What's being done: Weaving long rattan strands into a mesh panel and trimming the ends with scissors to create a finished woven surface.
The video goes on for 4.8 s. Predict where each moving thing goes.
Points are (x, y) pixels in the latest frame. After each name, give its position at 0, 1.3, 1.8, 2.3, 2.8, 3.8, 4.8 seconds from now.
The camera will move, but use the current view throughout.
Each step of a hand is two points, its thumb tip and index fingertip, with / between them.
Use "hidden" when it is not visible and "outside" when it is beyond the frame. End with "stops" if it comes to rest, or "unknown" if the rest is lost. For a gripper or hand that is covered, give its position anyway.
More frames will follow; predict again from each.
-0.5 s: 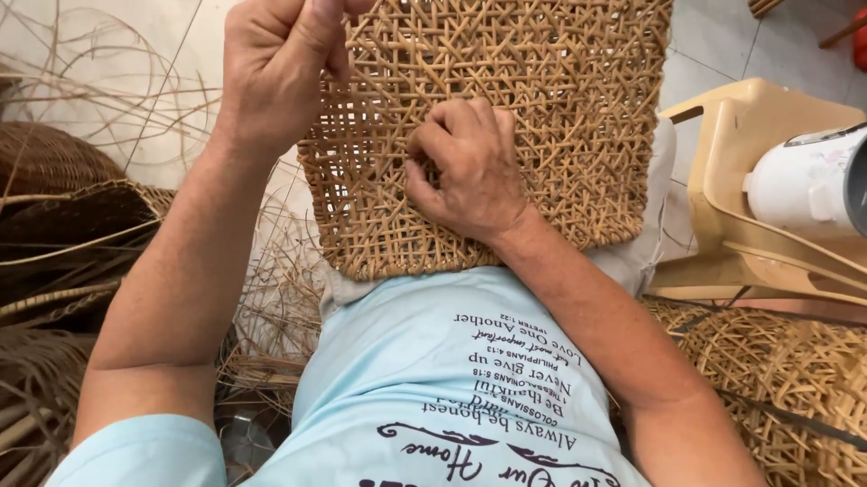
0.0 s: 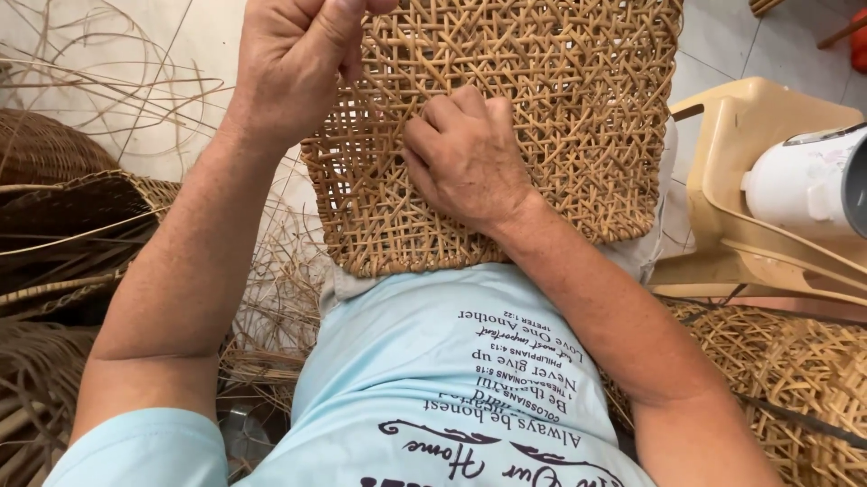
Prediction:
square woven rattan panel: (493, 89) (476, 81) (469, 81) (440, 91) (433, 83) (471, 71) (466, 73)
long rattan weaving strand: (382, 70) (353, 62) (311, 27) (248, 38) (239, 51) (238, 110) (387, 202)
left hand: outside/(383, 14) outside/(288, 5) outside (234, 24)/(250, 27) (240, 46)/(255, 45) (82, 128)/(88, 107) (328, 151)/(330, 130)
right hand: (406, 135)/(419, 142) (448, 128)/(453, 114) (416, 128)/(437, 118) (559, 168)/(572, 132) (609, 149)/(658, 119) (378, 125)/(345, 86) (369, 200)/(351, 184)

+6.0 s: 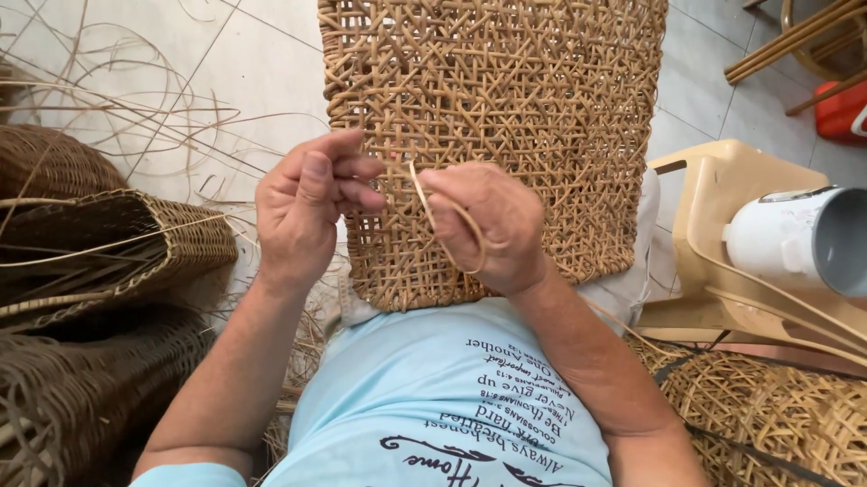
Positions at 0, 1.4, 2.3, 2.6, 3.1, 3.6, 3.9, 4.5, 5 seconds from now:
long rattan weaving strand: (458, 237) (429, 241) (465, 239) (460, 236) (438, 243) (432, 239) (444, 241) (435, 231) (430, 219)
left hand: (313, 157)/(355, 142) (368, 171)/(365, 163) (377, 190)/(322, 122) (386, 197)/(331, 128) (388, 198)/(333, 128) (388, 197)/(333, 127) (389, 187)/(344, 113) (383, 188)/(352, 117) (378, 171)/(362, 122)
right hand: (442, 209)/(424, 181) (402, 217)/(395, 198) (446, 171)/(437, 156) (440, 174)/(431, 160) (423, 189)/(409, 175) (413, 193)/(405, 182) (420, 178)/(419, 167) (419, 175)/(415, 171) (415, 170)/(410, 163)

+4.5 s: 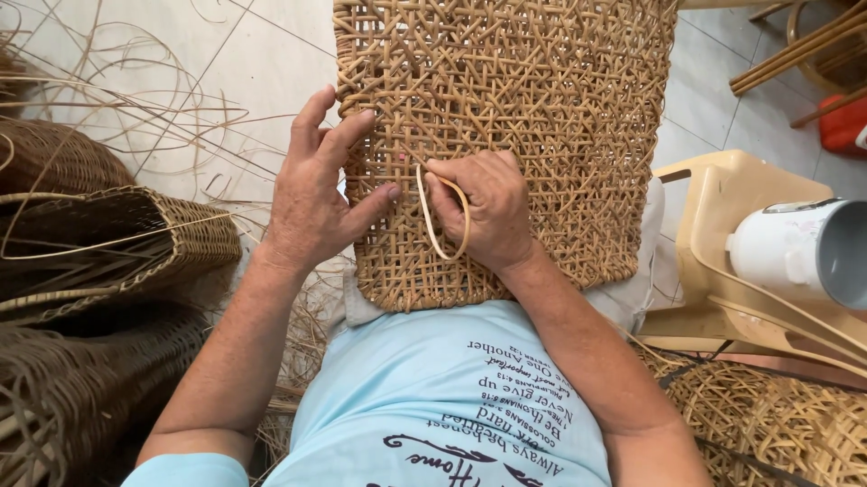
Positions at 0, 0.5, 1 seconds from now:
long rattan weaving strand: (444, 233) (440, 221) (427, 171)
left hand: (394, 188)/(367, 116) (390, 171)/(376, 121) (379, 128)/(374, 123)

